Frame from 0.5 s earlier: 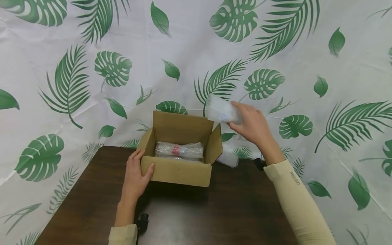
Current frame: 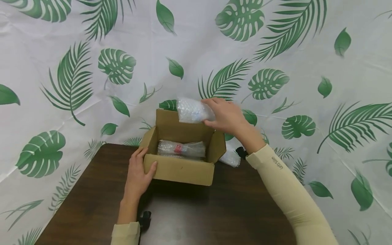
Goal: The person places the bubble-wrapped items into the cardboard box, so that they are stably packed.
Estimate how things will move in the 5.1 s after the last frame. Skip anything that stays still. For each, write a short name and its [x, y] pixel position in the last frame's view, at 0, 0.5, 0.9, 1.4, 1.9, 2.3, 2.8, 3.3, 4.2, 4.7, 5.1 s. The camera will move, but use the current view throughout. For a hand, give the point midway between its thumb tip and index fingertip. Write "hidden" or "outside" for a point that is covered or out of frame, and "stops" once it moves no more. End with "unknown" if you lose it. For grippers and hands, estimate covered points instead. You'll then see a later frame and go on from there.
bubble-wrapped item with blue label: [195, 111] [175, 124] [171, 142] [171, 148] [170, 151] [170, 152] [177, 152] stops
bubble-wrapped purple item: [230, 157] [230, 157] [230, 157] [230, 157] [230, 157] [230, 157] [230, 157] [230, 157] hidden hidden [221, 157]
right hand: [205, 111] [184, 124] [178, 142] [178, 148] [176, 152] [176, 153] [182, 138] [221, 116] [222, 146] [221, 150] [222, 153]

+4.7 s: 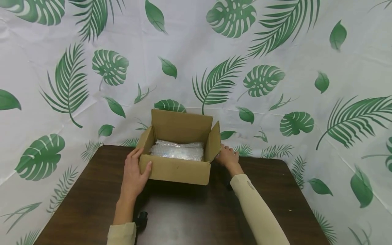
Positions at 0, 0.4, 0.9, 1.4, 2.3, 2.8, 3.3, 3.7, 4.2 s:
bubble-wrapped purple item: hidden [218, 156] [218, 156] [222, 155] [234, 133] [237, 117] [201, 106] [170, 125] [173, 139]
right hand: [219, 149] [220, 152] [221, 154] [225, 157] [242, 140] [248, 122] [217, 112] [186, 125] [182, 133]

